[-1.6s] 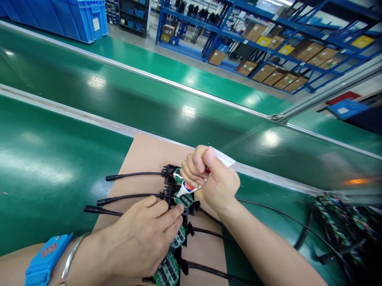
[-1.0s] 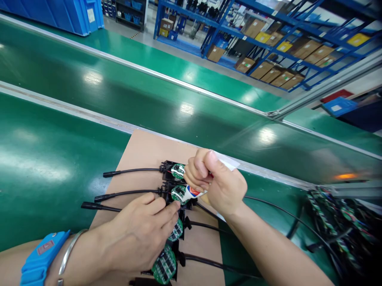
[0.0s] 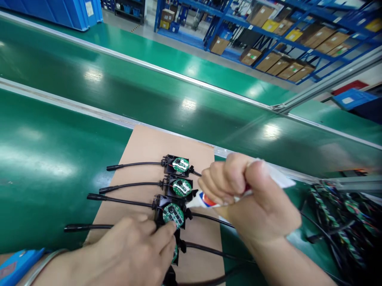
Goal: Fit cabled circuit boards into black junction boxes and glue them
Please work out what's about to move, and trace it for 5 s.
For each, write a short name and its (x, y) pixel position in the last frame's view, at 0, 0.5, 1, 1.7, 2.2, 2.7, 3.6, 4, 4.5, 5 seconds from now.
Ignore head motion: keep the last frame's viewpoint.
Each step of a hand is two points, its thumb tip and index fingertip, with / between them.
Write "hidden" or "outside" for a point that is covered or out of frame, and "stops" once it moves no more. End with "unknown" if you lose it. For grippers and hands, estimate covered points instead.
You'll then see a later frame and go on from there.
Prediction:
white glue tube: (239, 189) (188, 212) (205, 226) (221, 243) (148, 284) hidden hidden hidden hidden hidden
left hand: (166, 252)/(177, 236) (151, 268)/(172, 245) (148, 276)/(169, 244) outside/(171, 270) outside outside outside outside outside outside
right hand: (249, 158)/(236, 191) (201, 183)/(197, 212) (220, 196)/(216, 228) (244, 202)/(230, 237) (176, 234)/(178, 263) (206, 274)/outside unknown

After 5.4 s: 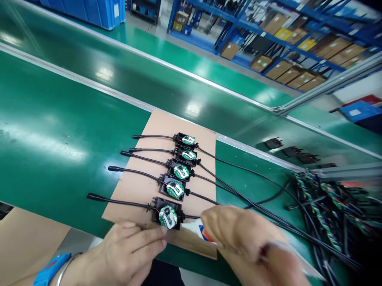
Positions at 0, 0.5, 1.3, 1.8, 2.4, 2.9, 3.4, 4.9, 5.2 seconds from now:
white glue tube: (236, 242) (232, 260) (244, 155) stops
left hand: (150, 249)/(167, 244) (251, 266)/(224, 252) (141, 208)/(153, 200) (148, 215)/(153, 213) (154, 206)/(158, 207) (154, 201)/(160, 201) (145, 212)/(163, 202) (158, 227)/(180, 215) (160, 223)/(180, 216)
right hand: (283, 252)/(248, 261) outside (236, 160)/(242, 157) (207, 241)/(195, 235) (185, 237)/(171, 219) (174, 232)/(166, 211) (176, 230)/(170, 215) (190, 217)/(185, 228) (189, 217)/(182, 222)

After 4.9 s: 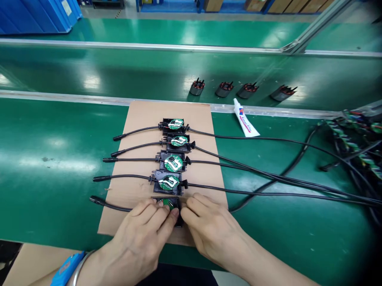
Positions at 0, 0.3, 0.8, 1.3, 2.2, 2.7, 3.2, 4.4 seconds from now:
black junction box with cabled circuit board: (168, 211) (166, 210) (165, 210) (165, 222) stops
left hand: (157, 230)/(179, 211) (156, 227)/(179, 213) (165, 241)/(182, 223) (143, 180)/(146, 183) (150, 177)/(155, 181) (148, 180)/(152, 183) (150, 185)/(151, 187) (158, 199)/(181, 186)
right hand: (190, 213)/(187, 226) (189, 212)/(184, 219) (191, 213)/(187, 228) (200, 193)/(192, 189) (178, 197)/(166, 181) (179, 195)/(165, 183) (153, 203)/(158, 208) (191, 186)/(190, 198)

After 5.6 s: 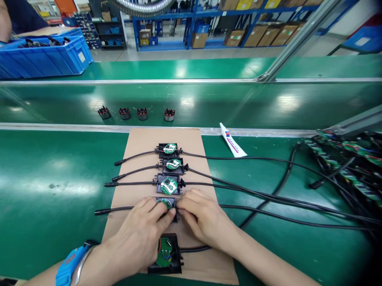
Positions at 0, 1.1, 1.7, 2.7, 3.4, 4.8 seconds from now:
left hand: (157, 234)/(176, 217) (154, 180)/(157, 182) (155, 176)/(152, 188) (162, 192)/(170, 189) (158, 196)/(175, 191) (160, 202)/(180, 192)
right hand: (183, 211)/(180, 218) (181, 195)/(171, 188) (175, 195)/(168, 187) (188, 196)/(185, 193) (189, 186)/(193, 199) (188, 185)/(183, 190)

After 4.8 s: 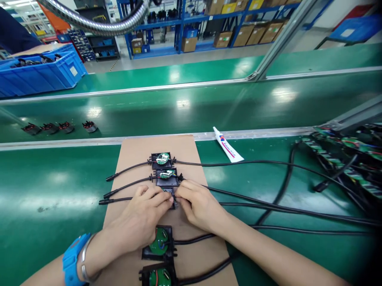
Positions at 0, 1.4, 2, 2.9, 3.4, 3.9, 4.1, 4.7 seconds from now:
black junction box with cabled circuit board: (167, 176) (168, 176) (166, 189) (167, 190) (168, 190) (168, 189) (168, 191) (165, 189)
left hand: (154, 220)/(175, 208) (152, 177)/(158, 175) (145, 191)/(155, 189) (150, 198)/(161, 187) (161, 199)/(167, 202) (157, 200)/(176, 188) (163, 201)/(173, 198) (155, 213)/(175, 189)
right hand: (183, 198)/(178, 204) (177, 178)/(170, 177) (178, 196)/(169, 191) (181, 204)/(166, 183) (184, 193)/(189, 203) (186, 188)/(188, 198) (187, 191)/(184, 198) (184, 190)/(178, 190)

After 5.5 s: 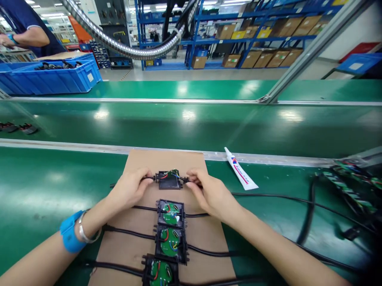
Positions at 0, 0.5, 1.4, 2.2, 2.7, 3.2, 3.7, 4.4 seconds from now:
black junction box with cabled circuit board: (169, 180) (170, 179) (169, 188) stops
left hand: (149, 176)/(151, 178) (157, 175)/(156, 179) (153, 186)/(154, 191) (156, 199)/(164, 185) (165, 193)/(171, 196) (162, 201)/(169, 197) (163, 198)/(176, 192) (165, 199)/(176, 194)
right hand: (190, 181)/(184, 176) (181, 175)/(178, 179) (180, 191)/(170, 191) (179, 191)/(171, 192) (187, 191)/(183, 190) (185, 189)/(184, 194) (184, 191)/(184, 200) (182, 190)/(180, 195)

